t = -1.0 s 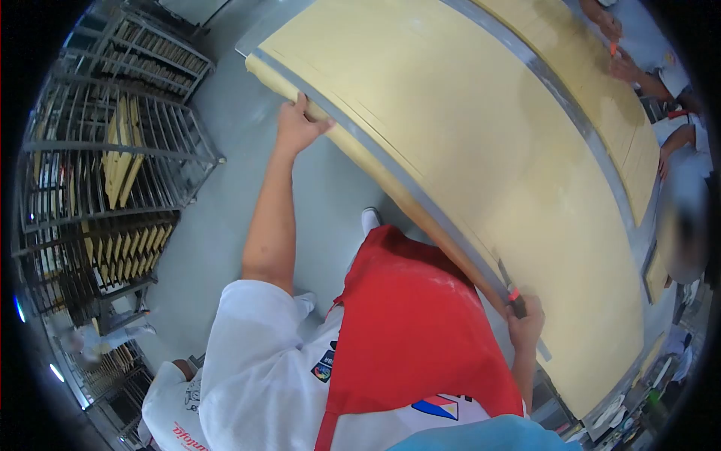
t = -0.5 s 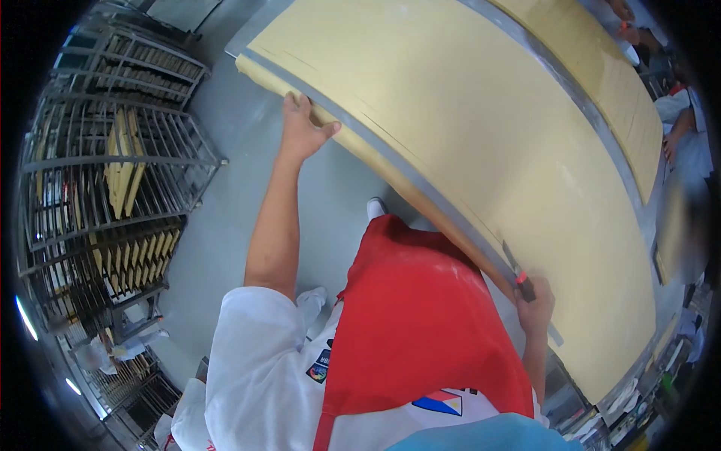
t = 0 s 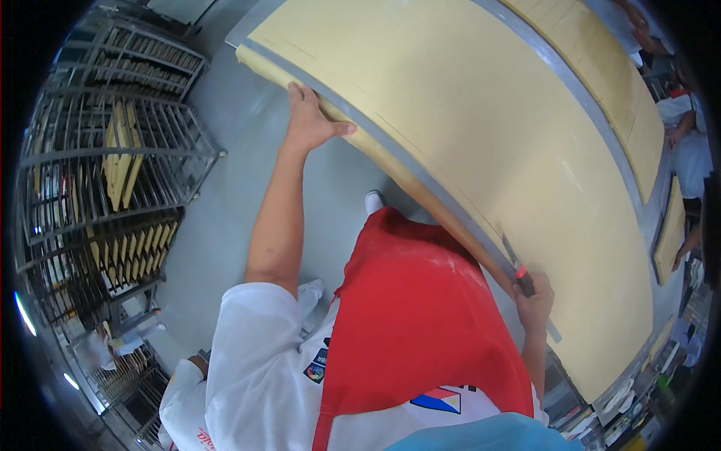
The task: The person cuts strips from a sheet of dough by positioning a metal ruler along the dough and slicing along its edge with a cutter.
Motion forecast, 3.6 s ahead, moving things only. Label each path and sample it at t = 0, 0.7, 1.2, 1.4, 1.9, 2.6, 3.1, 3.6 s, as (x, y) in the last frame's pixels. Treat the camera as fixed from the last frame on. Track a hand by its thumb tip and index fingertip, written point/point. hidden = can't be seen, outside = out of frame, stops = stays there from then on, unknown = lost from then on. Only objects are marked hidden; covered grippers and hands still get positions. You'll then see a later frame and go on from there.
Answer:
knife with red and black handle: (518, 269) (520, 271) (520, 270) (519, 271) (518, 274) (394, 69) (260, 40) (252, 41)
long metal ruler: (412, 167) (416, 169) (423, 176) (428, 181) (436, 190) (383, 140) (344, 110) (347, 112)
left hand: (352, 130)/(300, 86) (363, 137)/(308, 85) (365, 137)/(313, 86) (360, 136)/(315, 85) (366, 135)/(317, 89) stops
right hand: (516, 287)/(526, 278) (516, 288)/(526, 280) (517, 288)/(528, 280) (516, 286)/(526, 279) (517, 288)/(527, 282) (413, 96)/(405, 67) (273, 46)/(263, 31) (267, 41)/(258, 38)

